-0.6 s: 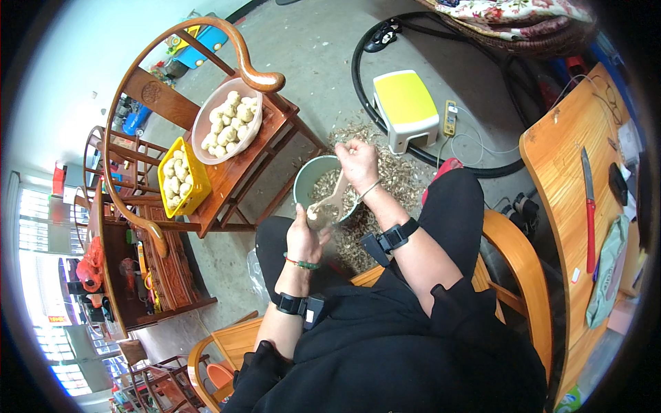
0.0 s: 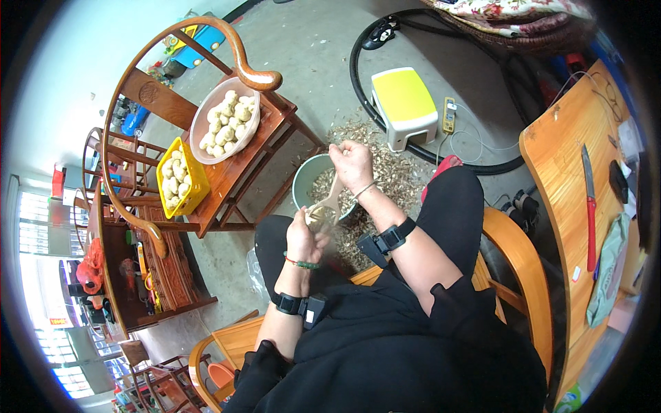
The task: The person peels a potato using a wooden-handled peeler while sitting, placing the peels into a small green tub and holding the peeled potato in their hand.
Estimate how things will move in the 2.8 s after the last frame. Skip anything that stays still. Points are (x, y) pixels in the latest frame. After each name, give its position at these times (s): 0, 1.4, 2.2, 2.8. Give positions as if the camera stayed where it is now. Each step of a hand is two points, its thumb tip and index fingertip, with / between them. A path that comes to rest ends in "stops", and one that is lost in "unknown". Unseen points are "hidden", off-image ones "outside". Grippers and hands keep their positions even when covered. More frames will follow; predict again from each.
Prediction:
wooden-handled peeler: (333, 196) (340, 219) (351, 200) (349, 200)
peeled potato: (314, 217) (295, 188) (324, 143) (323, 144)
left hand: (302, 208)/(317, 213) (289, 187)/(294, 186) (294, 176)/(297, 169) (302, 172)/(303, 182)
right hand: (337, 144)/(342, 155) (305, 180)/(306, 177) (324, 150)/(322, 147) (323, 151)/(323, 147)

